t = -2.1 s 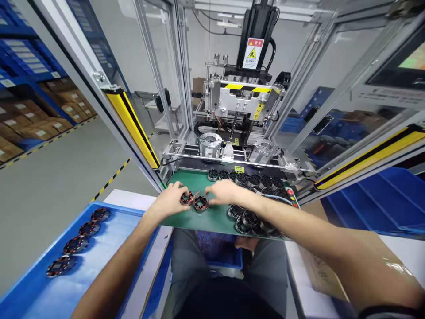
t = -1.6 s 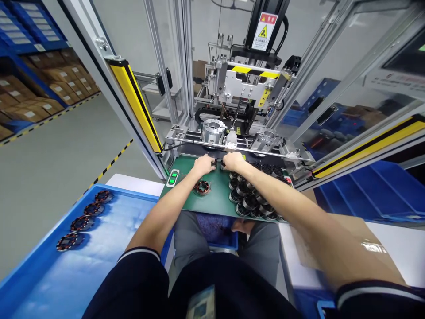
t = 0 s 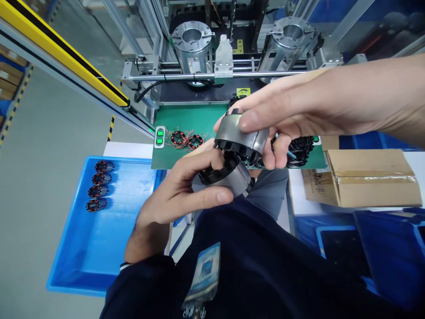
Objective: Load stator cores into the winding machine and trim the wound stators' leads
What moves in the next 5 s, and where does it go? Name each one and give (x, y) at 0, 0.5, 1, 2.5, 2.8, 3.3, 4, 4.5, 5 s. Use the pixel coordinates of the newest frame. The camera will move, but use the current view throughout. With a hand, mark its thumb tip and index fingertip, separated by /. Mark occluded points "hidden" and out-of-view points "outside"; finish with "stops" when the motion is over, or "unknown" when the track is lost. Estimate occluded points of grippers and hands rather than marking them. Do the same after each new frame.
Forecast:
bare steel stator core with black insulator: (226, 175) (225, 173) (208, 177) (187, 152) (187, 154) (182, 149) (210, 165) (196, 169) (187, 154)
bare steel stator core with black insulator: (240, 137) (232, 138) (218, 135) (177, 60) (175, 51) (186, 114) (216, 136) (204, 140) (190, 56)
left hand: (237, 203)/(214, 187) (221, 196)/(217, 178) (173, 168)/(210, 168) (178, 149)/(190, 147) (179, 153)/(188, 148) (184, 160)/(180, 159) (216, 172)/(211, 166) (204, 178)/(199, 173) (186, 161)/(187, 164)
right hand: (223, 126)/(231, 146) (198, 119)/(203, 130) (191, 126)/(187, 126) (129, 25)/(151, 58) (145, 35)/(149, 40) (175, 115)/(154, 99) (213, 153)/(188, 128) (196, 161)/(175, 140) (184, 70)/(170, 46)

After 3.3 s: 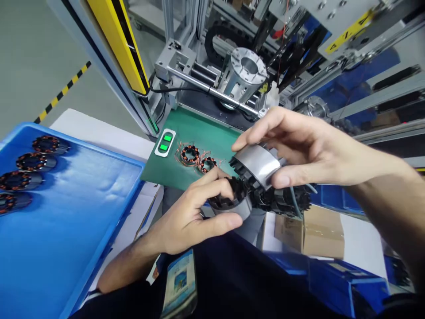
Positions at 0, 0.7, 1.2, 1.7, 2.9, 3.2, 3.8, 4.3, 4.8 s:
bare steel stator core with black insulator: (231, 198) (251, 214) (240, 216) (226, 193) (217, 192) (217, 196) (238, 223) (358, 111) (323, 102)
bare steel stator core with black insulator: (257, 166) (298, 221) (287, 224) (275, 104) hidden hidden (249, 64) stops
left hand: (238, 220)/(226, 212) (271, 245)/(268, 236) (264, 255)/(256, 245) (233, 215)/(228, 216) (186, 194)/(215, 183) (183, 197)/(215, 182) (232, 251)/(233, 198) (205, 183)/(194, 175) (236, 141)/(229, 124)
right hand: (278, 186)/(254, 151) (329, 264)/(277, 199) (307, 269)/(254, 207) (277, 121)/(263, 85) unknown

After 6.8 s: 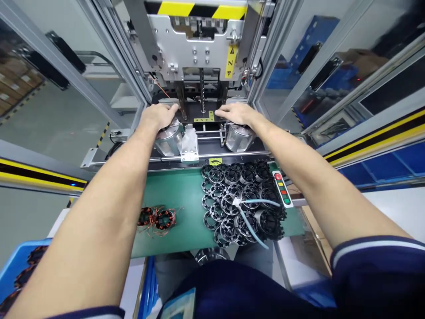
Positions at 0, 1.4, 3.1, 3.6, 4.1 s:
copper-wound stator: (145, 216) (83, 272) outside outside outside
bare steel stator core with black insulator: (167, 121) (155, 136) hidden hidden hidden
left hand: (174, 107)/(169, 115) (105, 257)/(86, 248) outside/(205, 311) outside outside
right hand: (212, 109)/(217, 113) (291, 212)/(284, 198) outside outside outside

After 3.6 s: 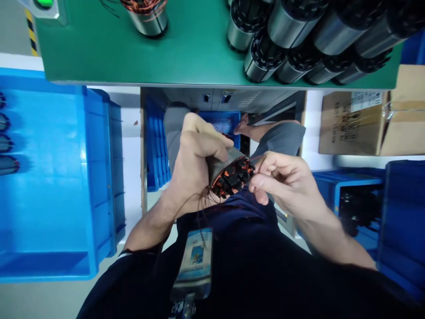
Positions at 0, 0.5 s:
copper-wound stator: (230, 173) (217, 165)
left hand: (251, 199)/(223, 155) (237, 179)/(239, 156)
right hand: (250, 186)/(253, 175) (246, 202)/(251, 194)

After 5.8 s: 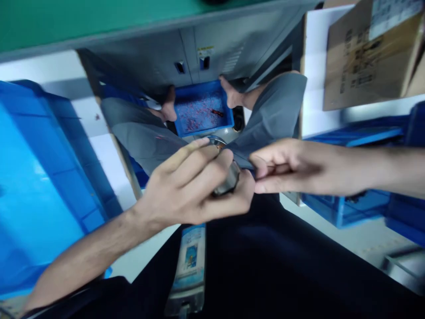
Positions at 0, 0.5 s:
copper-wound stator: (222, 170) (128, 44)
left hand: (243, 198)/(240, 165) (175, 45)/outside
right hand: (248, 204)/(274, 198) (259, 145)/(275, 152)

